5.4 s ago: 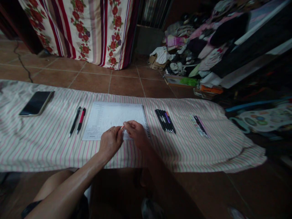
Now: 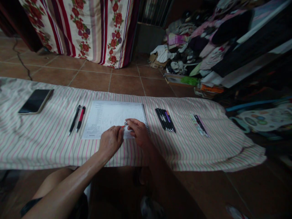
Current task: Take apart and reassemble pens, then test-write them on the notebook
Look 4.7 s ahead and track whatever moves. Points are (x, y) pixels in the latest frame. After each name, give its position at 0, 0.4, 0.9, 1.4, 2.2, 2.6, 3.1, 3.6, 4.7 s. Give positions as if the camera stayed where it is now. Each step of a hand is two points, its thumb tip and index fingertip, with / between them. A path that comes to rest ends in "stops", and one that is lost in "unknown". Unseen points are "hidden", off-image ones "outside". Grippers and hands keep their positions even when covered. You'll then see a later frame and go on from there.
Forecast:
blue pen barrel with red grip: (122, 127) (122, 127) (122, 127) (122, 127) (120, 126) (116, 126) (111, 128) stops
small silver pen tip: (126, 123) (126, 123) (128, 122) (130, 121) (132, 121) (133, 121) (135, 122) (136, 122) (138, 119)
left hand: (123, 129)/(123, 130) (122, 129)/(123, 131) (121, 129)/(120, 130) (122, 129)/(119, 132) (122, 128)/(120, 129) (120, 126)/(118, 127) (119, 126)/(119, 126) (119, 126)/(119, 124) (121, 127)/(121, 122)
right hand: (127, 121)/(126, 121) (128, 121)/(127, 120) (130, 120)/(128, 119) (131, 119)/(130, 119) (134, 121)/(131, 119) (135, 121)/(132, 119) (137, 121)/(134, 120) (138, 121)/(135, 120) (138, 118)/(138, 118)

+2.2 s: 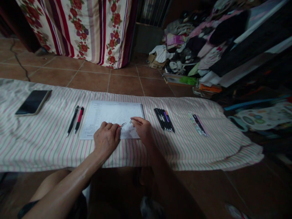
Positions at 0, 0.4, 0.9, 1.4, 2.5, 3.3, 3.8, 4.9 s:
blue pen barrel with red grip: (119, 127) (115, 127) (109, 128) stops
left hand: (121, 128)/(118, 129) (118, 126)/(117, 127) (118, 126)/(117, 126) (118, 127)/(117, 125) (119, 127)/(120, 122) (123, 128)/(125, 127) (125, 127)/(126, 128) (130, 126)/(129, 129)
right hand: (133, 121)/(130, 119) (134, 121)/(131, 119) (136, 121)/(133, 120) (137, 122)/(134, 120) (137, 118)/(137, 118) (130, 120)/(130, 122) stops

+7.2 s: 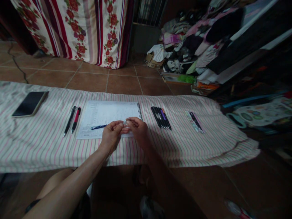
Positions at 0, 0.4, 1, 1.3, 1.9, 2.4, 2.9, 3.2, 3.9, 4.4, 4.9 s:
small silver pen tip: (126, 122) (130, 121) (132, 120) (134, 121) hidden hidden hidden hidden hidden hidden hidden
left hand: (125, 124)/(123, 123) (123, 125)/(122, 125) (123, 127)/(122, 126) (122, 128)/(122, 126) (123, 128)/(123, 127) (122, 127)/(123, 126) (122, 128)/(123, 125) (122, 127)/(123, 125) (122, 125)/(124, 127) (117, 123)/(118, 123) (109, 124)/(112, 122)
right hand: (128, 121)/(126, 120) (132, 120)/(130, 120) (135, 120)/(132, 120) (135, 120)/(133, 121) (135, 120)/(133, 120) (135, 121)/(132, 119) (136, 121)/(133, 119) (129, 129)/(128, 128) (125, 132)/(125, 131) (132, 123)/(131, 124) (134, 120)/(132, 121)

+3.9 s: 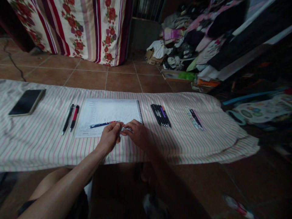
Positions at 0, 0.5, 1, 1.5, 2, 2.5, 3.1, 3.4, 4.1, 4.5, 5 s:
blue pen barrel with red grip: (103, 125) (103, 125) (103, 125) (103, 125) (103, 125) (104, 122) (106, 122) (109, 122) (116, 123) (115, 123) (114, 125)
thin white ink refill: hidden hidden (117, 120) (117, 120) (117, 120) (117, 121) (116, 116) (119, 116) (125, 118) (126, 118) (128, 118)
left hand: (121, 123)/(123, 125) (116, 121)/(117, 121) (108, 122)/(111, 120) (103, 124)/(107, 121) (101, 123)/(106, 120) (107, 123)/(108, 119) (107, 123)/(108, 120) (109, 123)/(111, 120) (116, 125)/(119, 122) (116, 125)/(118, 122) (115, 127)/(117, 124)
right hand: (124, 130)/(124, 129) (131, 121)/(131, 122) (133, 118)/(132, 119) (131, 117)/(129, 118) (135, 116)/(131, 115) (137, 114)/(133, 113) (135, 113)/(133, 109) (130, 115)/(127, 116) (125, 115)/(124, 119) (129, 114)/(129, 116) (135, 111)/(135, 113)

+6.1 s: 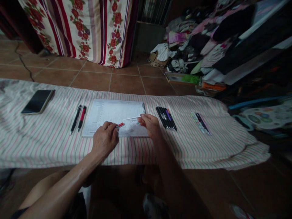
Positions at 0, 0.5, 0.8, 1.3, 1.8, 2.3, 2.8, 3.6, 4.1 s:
blue pen barrel with red grip: (117, 127) (119, 126) (120, 126) (121, 126) (122, 127) (120, 125) (114, 124) (109, 123) (108, 116)
left hand: (116, 129)/(118, 126) (119, 128)/(120, 125) (120, 128)/(120, 125) (121, 128)/(121, 125) (122, 129)/(123, 126) (121, 127)/(121, 124) (116, 124)/(118, 122) (111, 122)/(112, 116) (109, 120)/(107, 115)
right hand: (140, 115)/(140, 116) (141, 116)/(140, 118) (141, 116)/(141, 118) (145, 115)/(144, 116) (144, 119)/(142, 122) (148, 115)/(146, 117) (147, 113)/(144, 114) (144, 112)/(142, 113) (143, 116)/(141, 114)

